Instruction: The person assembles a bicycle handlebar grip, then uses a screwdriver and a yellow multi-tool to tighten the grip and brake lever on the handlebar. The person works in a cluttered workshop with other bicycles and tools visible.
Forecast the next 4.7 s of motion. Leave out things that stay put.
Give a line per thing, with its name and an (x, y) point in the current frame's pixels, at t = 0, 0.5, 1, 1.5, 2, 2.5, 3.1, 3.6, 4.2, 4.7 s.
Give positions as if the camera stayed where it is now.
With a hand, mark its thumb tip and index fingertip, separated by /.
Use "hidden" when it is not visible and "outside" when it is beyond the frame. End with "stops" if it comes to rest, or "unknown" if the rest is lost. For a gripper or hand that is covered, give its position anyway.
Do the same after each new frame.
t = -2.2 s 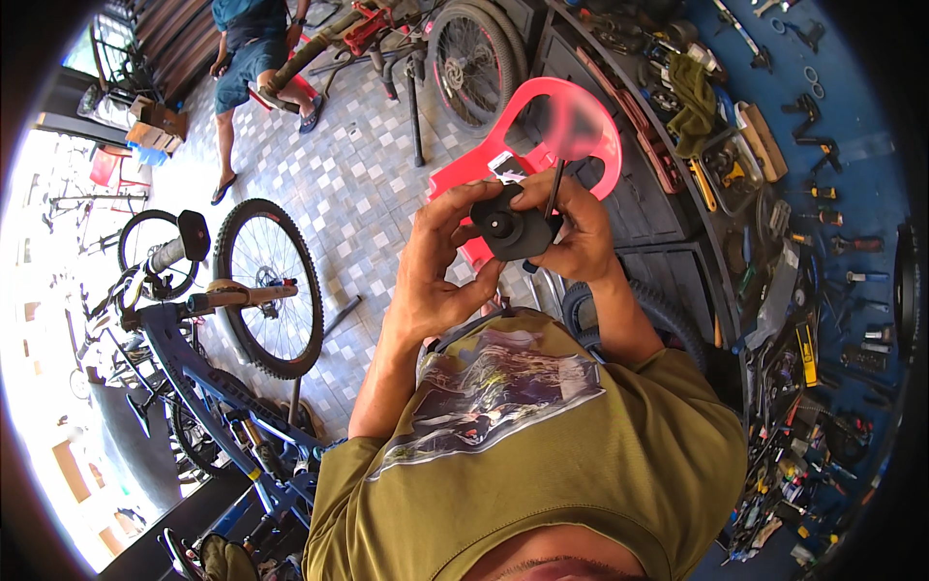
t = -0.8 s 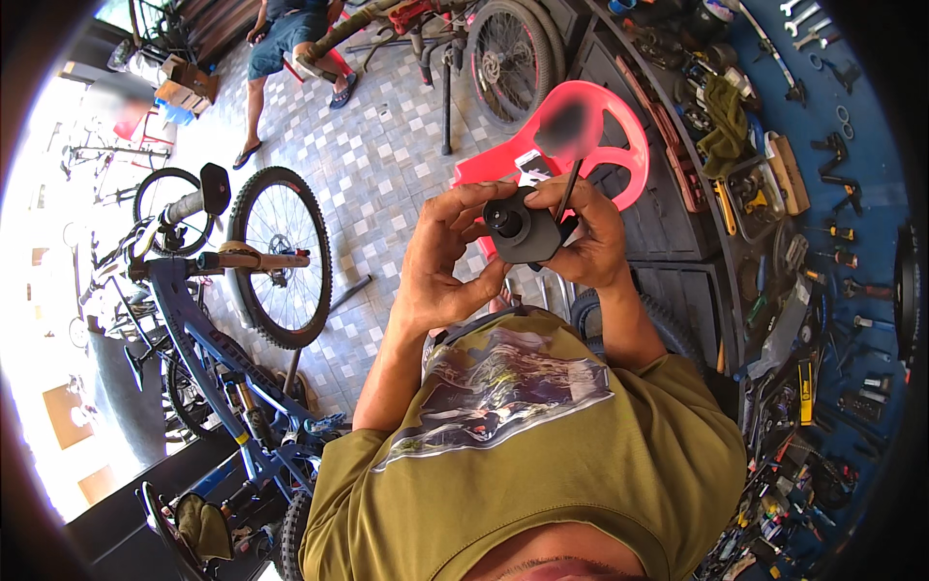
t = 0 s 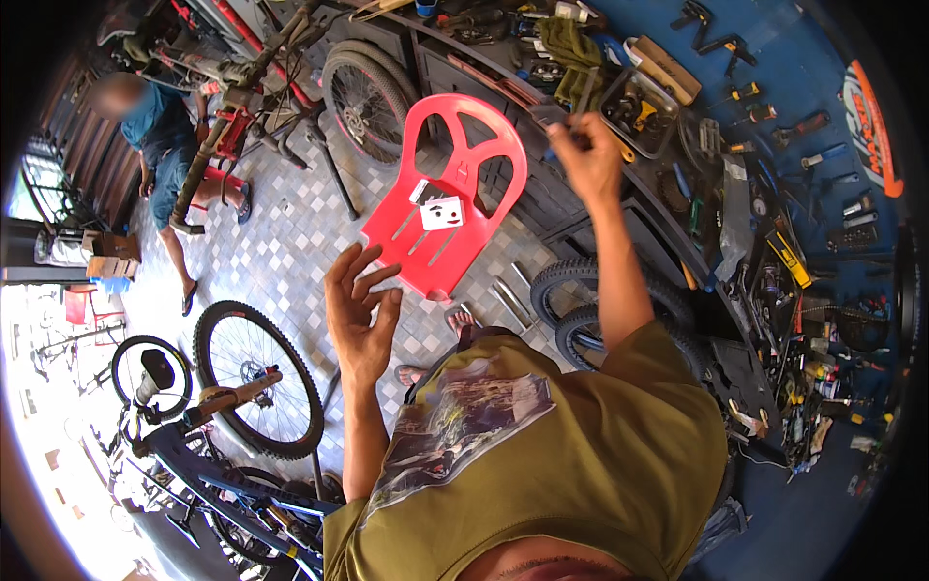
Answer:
black bar-end cap: (555, 122) (628, 114) hidden hidden hidden hidden hidden hidden hidden hidden
blue-handled hex screwdriver: (575, 139) (634, 106) hidden hidden hidden (203, 321) (204, 318) (206, 326) stops
left hand: (399, 291)/(354, 246) (371, 326)/(352, 301) (351, 333)/(340, 316) (351, 348)/(344, 330) (268, 407)/(257, 397) (191, 384)/(137, 341) (193, 375)/(155, 328) (190, 376)/(158, 328) (193, 383)/(159, 336) (192, 386)/(160, 337)
right hand: (554, 132)/(563, 128) (624, 121)/(631, 118) (659, 135)/(666, 140) (611, 84)/(626, 78) (523, 76)/(529, 67) (208, 321)/(208, 324) (203, 320)/(211, 322) (207, 331)/(211, 328) (209, 327)/(213, 336) (216, 335)/(201, 329)

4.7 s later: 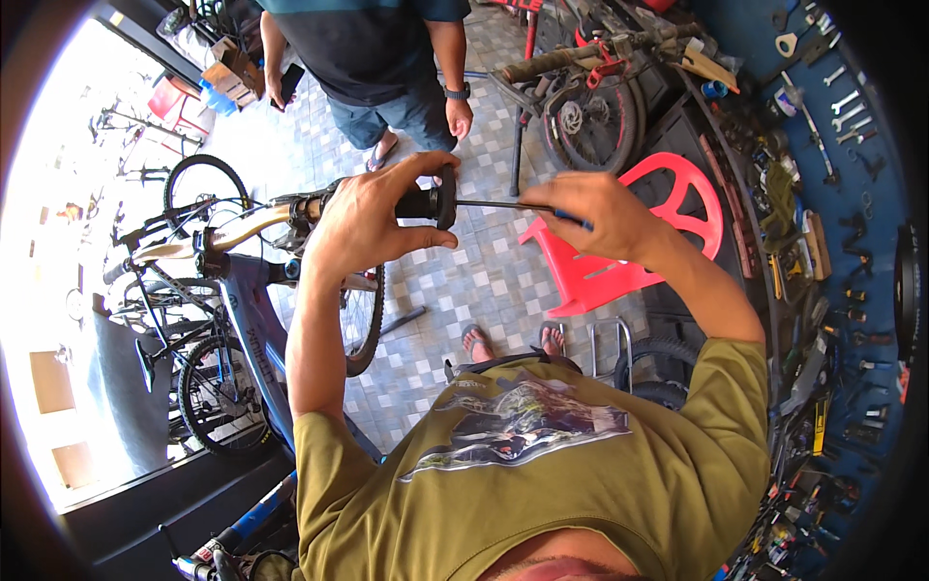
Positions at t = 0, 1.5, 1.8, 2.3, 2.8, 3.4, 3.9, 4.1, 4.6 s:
black bar-end cap: (446, 198) (453, 184) (453, 185) (452, 185) (452, 188) (463, 216) (674, 234) (698, 277) (773, 327)
blue-handled hex screwdriver: (530, 208) (502, 186) (502, 187) (499, 188) (543, 244) (624, 270) (674, 289) hidden hidden
dark gray handlebar grip: (408, 203) (416, 199) (417, 199) (417, 199) (416, 197) (413, 219) (404, 193) (405, 200) (385, 195)
left hand: (452, 246)/(446, 163) (456, 230)/(461, 150) (458, 233)/(457, 149) (463, 231)/(457, 149) (441, 231)/(435, 152) (412, 218)/(398, 215) (414, 210)/(401, 182) (451, 204)/(436, 158) (652, 300)/(662, 280)
right hand: (536, 218)/(519, 198) (547, 191)/(546, 190) (537, 183)/(537, 177) (542, 192)/(534, 183) (497, 205)/(500, 159) (445, 255)/(459, 191) (640, 251)/(663, 219) (679, 286)/(707, 268) (771, 323)/(779, 324)

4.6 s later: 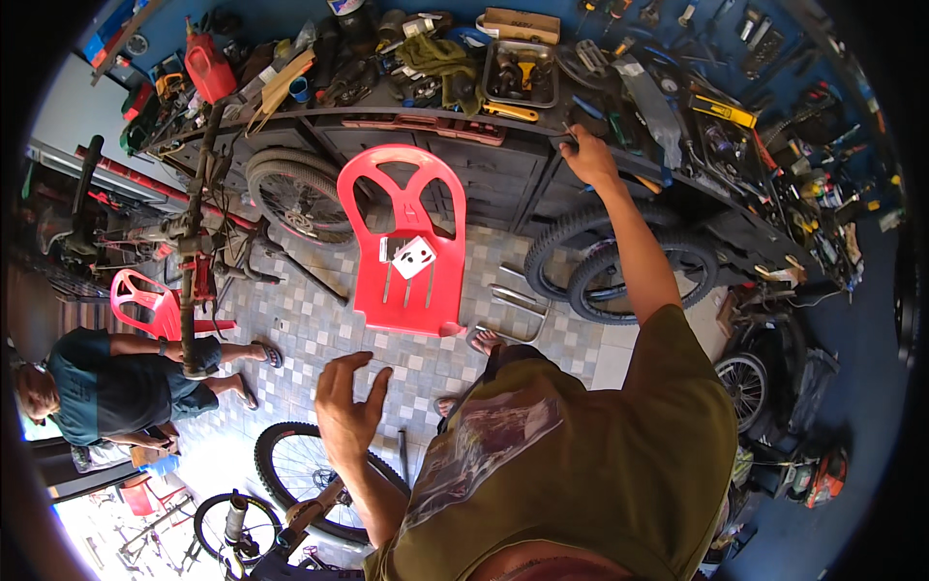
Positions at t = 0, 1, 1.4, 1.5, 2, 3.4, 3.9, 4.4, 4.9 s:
yellow folding multi-tool: (525, 73) (525, 73) (524, 84) (524, 87) (522, 100) (314, 553) (309, 567) (294, 570) (290, 562)
left hand: (383, 373)/(364, 358) (422, 383)/(405, 377) (422, 382)/(406, 375) (422, 384)/(406, 375) (422, 393)/(405, 390) (282, 530)/(283, 521) (307, 544)/(283, 543) (310, 547)/(265, 552) (304, 539)/(291, 544)
right hand: (560, 146)/(569, 133) (447, 71)/(469, 70) (500, 84)/(514, 71) (505, 91)/(516, 80) (535, 111)/(530, 98) (320, 539)/(294, 518) (276, 524)/(293, 537) (262, 517)/(268, 537) (272, 532)/(262, 521)

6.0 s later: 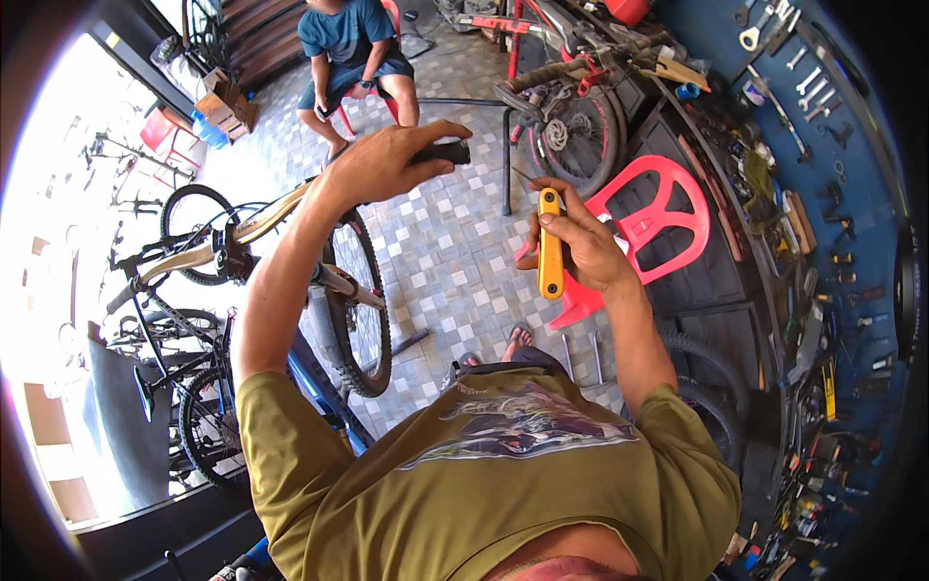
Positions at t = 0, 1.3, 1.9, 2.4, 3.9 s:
yellow folding multi-tool: (550, 244) (455, 147) (454, 142) (449, 108) (385, 179)
dark gray handlebar grip: (436, 153) (396, 91) stops
blue bicycle with gold handlebar: (254, 279) (271, 299) (276, 304) (280, 304) (283, 311)
left hand: (445, 168)/(458, 134) (401, 109)/(421, 77) stops
right hand: (545, 215)/(529, 183) (432, 107)/(436, 108) (420, 103)/(422, 112) (449, 123)/(454, 110) (350, 149)/(353, 157)

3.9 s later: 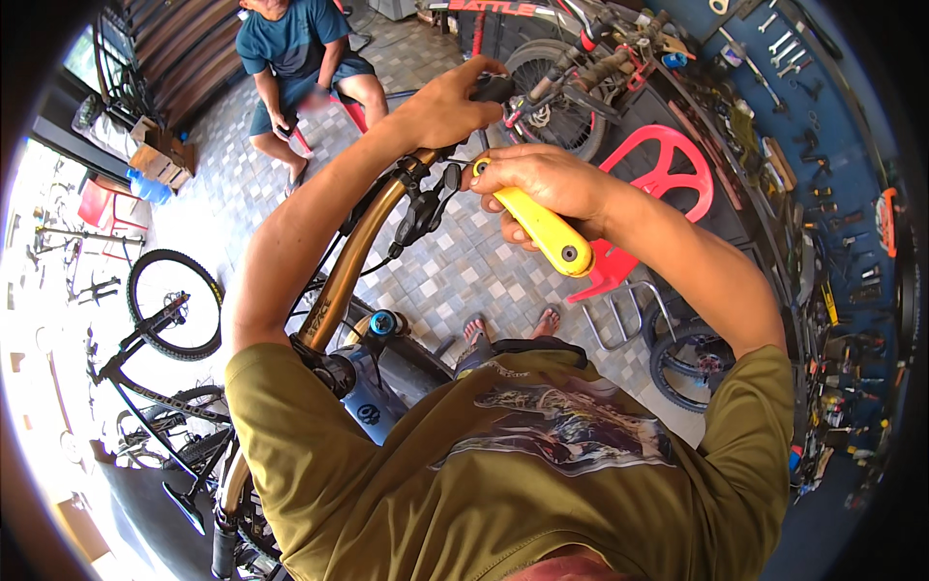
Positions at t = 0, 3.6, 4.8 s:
yellow folding multi-tool: (537, 221) (566, 111) (564, 105)
right hand: (475, 184)/(468, 192) (585, 127)/(550, 98) (598, 120)/(561, 98)

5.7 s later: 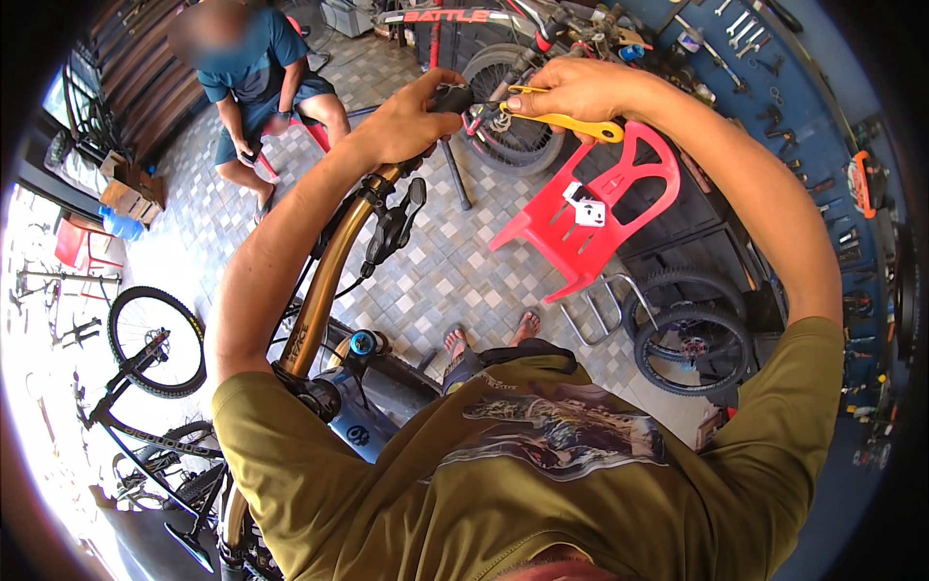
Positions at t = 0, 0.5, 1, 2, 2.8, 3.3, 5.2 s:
yellow folding multi-tool: (566, 121) (595, 87) (616, 107) (574, 170) (574, 179) (561, 240) (621, 289)
dark gray handlebar grip: (446, 102) (444, 103) (478, 111) (539, 193) (531, 210) stops
blue bicycle with gold handlebar: (351, 414) (351, 416) (352, 412) (331, 405) stops
left hand: (459, 123)/(461, 82) (460, 124)/(460, 83) (487, 132)/(469, 97) (479, 257)/(392, 242) (487, 256)/(386, 257) (482, 260)/(385, 264) (575, 230)/(541, 200)
right hand: (505, 110)/(541, 120) (530, 117)/(516, 94) (584, 122)/(581, 108) (567, 205)/(544, 170) (566, 213)/(534, 171) (561, 250)/(542, 230) (619, 302)/(616, 291)

